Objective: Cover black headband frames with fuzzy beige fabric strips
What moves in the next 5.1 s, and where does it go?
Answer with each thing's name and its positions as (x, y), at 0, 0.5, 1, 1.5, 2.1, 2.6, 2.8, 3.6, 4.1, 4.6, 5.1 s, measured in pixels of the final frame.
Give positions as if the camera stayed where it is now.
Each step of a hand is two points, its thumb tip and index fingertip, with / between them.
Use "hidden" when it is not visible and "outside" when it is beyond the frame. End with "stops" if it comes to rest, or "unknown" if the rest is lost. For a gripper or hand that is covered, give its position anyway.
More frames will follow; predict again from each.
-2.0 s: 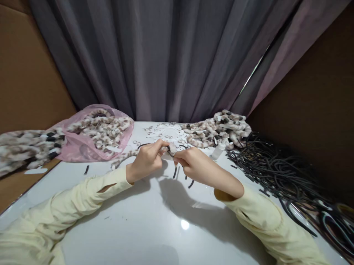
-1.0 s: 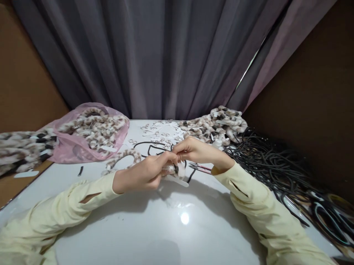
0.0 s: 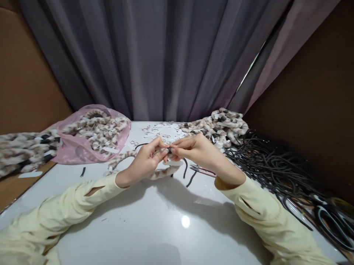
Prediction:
fuzzy beige spotted headband: (167, 166) (163, 166) (160, 163) (162, 155) (167, 158) (167, 170) (168, 171) (162, 164) (161, 161) (164, 152) (165, 157)
left hand: (169, 149)/(165, 152) (168, 148)/(164, 150) (162, 152)/(154, 150) (164, 145)/(160, 142) (164, 151)/(164, 151) (171, 154)/(167, 154) (172, 153)/(169, 154) (163, 136)/(157, 140) (167, 140)/(161, 144) (161, 148)/(162, 146) (158, 148)/(164, 149)
right hand: (174, 149)/(170, 159) (179, 146)/(168, 143) (165, 162)/(158, 153) (172, 156)/(175, 165) (182, 157)/(178, 165) (173, 145)/(180, 153) (174, 146)/(177, 154) (167, 154)/(160, 147) (163, 149)/(160, 154) (162, 153)/(167, 168) (166, 155)/(174, 163)

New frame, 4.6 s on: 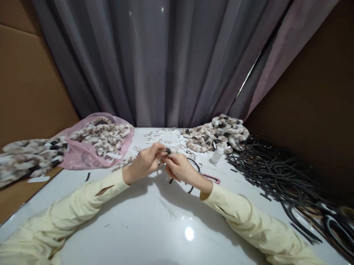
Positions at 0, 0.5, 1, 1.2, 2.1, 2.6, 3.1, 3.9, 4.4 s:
fuzzy beige spotted headband: (166, 158) (166, 162) (168, 181) (173, 182) (162, 166) (162, 167) (164, 163) (164, 171) (174, 172)
left hand: (162, 154)/(163, 152) (160, 154)/(165, 155) (169, 158)/(169, 162) (169, 164)/(174, 168) (165, 146)/(162, 150) (166, 151)/(162, 154) (163, 151)/(162, 154) (168, 154)/(167, 158) (169, 167)/(174, 172)
right hand: (164, 159)/(168, 173) (167, 161)/(175, 168) (173, 154)/(182, 162) (174, 162)/(184, 167) (173, 152)/(169, 153) (168, 162)/(169, 165) (170, 163)/(168, 168) (173, 154)/(178, 160) (171, 158)/(178, 165)

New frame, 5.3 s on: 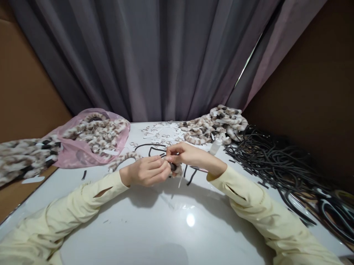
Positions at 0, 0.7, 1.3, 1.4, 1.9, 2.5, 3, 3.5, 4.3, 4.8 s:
fuzzy beige spotted headband: (174, 169) (172, 166) (176, 190) (177, 193) (174, 192) (173, 193) (171, 185) (171, 186) (168, 187) (166, 187)
left hand: (167, 170)/(170, 175) (166, 165)/(169, 164) (173, 180)/(179, 179) (170, 179)/(177, 180) (166, 180)/(171, 184) (168, 180)/(170, 185) (169, 171)/(170, 176) (169, 170)/(170, 172) (170, 172)/(166, 182) (172, 174)/(161, 185)
right hand: (164, 159)/(172, 162) (167, 153)/(170, 157) (176, 183)/(175, 178) (174, 183)/(175, 181) (171, 176)/(171, 174) (176, 180)/(168, 182) (178, 177)/(169, 176) (182, 178)/(169, 175) (179, 176)/(168, 172) (180, 176)/(170, 176)

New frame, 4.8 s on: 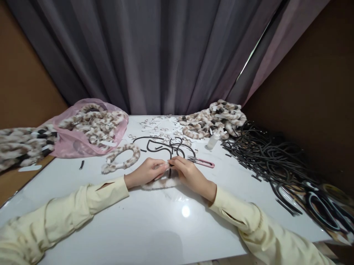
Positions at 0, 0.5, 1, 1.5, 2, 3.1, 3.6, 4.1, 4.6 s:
left hand: (169, 165)/(158, 176) (170, 158)/(158, 167) (171, 160)/(159, 170) (171, 163)/(159, 172) (171, 164)/(161, 173) (170, 161)/(159, 168) stops
right hand: (178, 168)/(167, 167) (186, 160)/(176, 153) (176, 165)/(170, 159) (175, 165)/(170, 165) (174, 166)/(170, 165) (177, 162)/(175, 158) (177, 162)/(175, 160) stops

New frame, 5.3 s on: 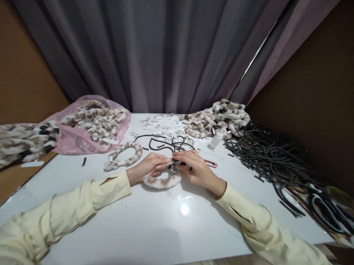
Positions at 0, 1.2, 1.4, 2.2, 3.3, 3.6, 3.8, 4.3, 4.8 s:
fuzzy beige spotted headband: (164, 176) (166, 178) (166, 180) (171, 185) (173, 187) (174, 188) (170, 178) (162, 170) (163, 168)
left hand: (173, 159)/(162, 166) (174, 161)/(161, 168) (175, 163)/(162, 170) (173, 173)/(169, 179) (170, 176)/(171, 175) (171, 179)/(173, 176) (172, 170)/(171, 169) (176, 160)/(167, 175) (175, 160)/(168, 169)
right hand: (179, 166)/(172, 160) (184, 162)/(179, 167) (183, 160)/(177, 165) (176, 167)/(178, 168) (173, 169)/(178, 167) (174, 171)/(176, 175) (176, 163)/(175, 165) (181, 164)/(173, 158) (184, 163)/(180, 167)

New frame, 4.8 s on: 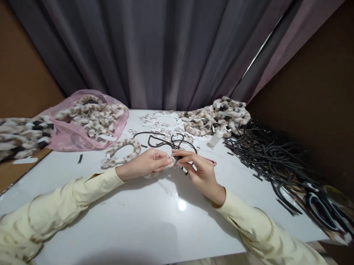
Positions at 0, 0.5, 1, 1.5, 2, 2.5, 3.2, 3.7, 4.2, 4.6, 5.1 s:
fuzzy beige spotted headband: (163, 166) (163, 167) (170, 166) (171, 167) (166, 165) (170, 153) (164, 168) (158, 172) (157, 173) (156, 169) (156, 169)
left hand: (175, 159)/(167, 168) (174, 159)/(167, 167) (174, 162)/(169, 171) (172, 169)/(165, 178) (169, 180)/(172, 177) (176, 166)/(178, 166) (177, 168)/(177, 171) (176, 169)/(175, 172) (176, 170)/(173, 180) (174, 161)/(172, 170) (175, 160)/(172, 170)
right hand: (184, 161)/(180, 166) (188, 166)/(183, 172) (185, 160)/(184, 167) (181, 163)/(181, 167) (176, 173)/(175, 178) (181, 164)/(174, 164) (178, 170)/(177, 158) (174, 175)/(170, 165) (175, 176)/(168, 168) (171, 168)/(172, 178) (175, 171)/(173, 180)

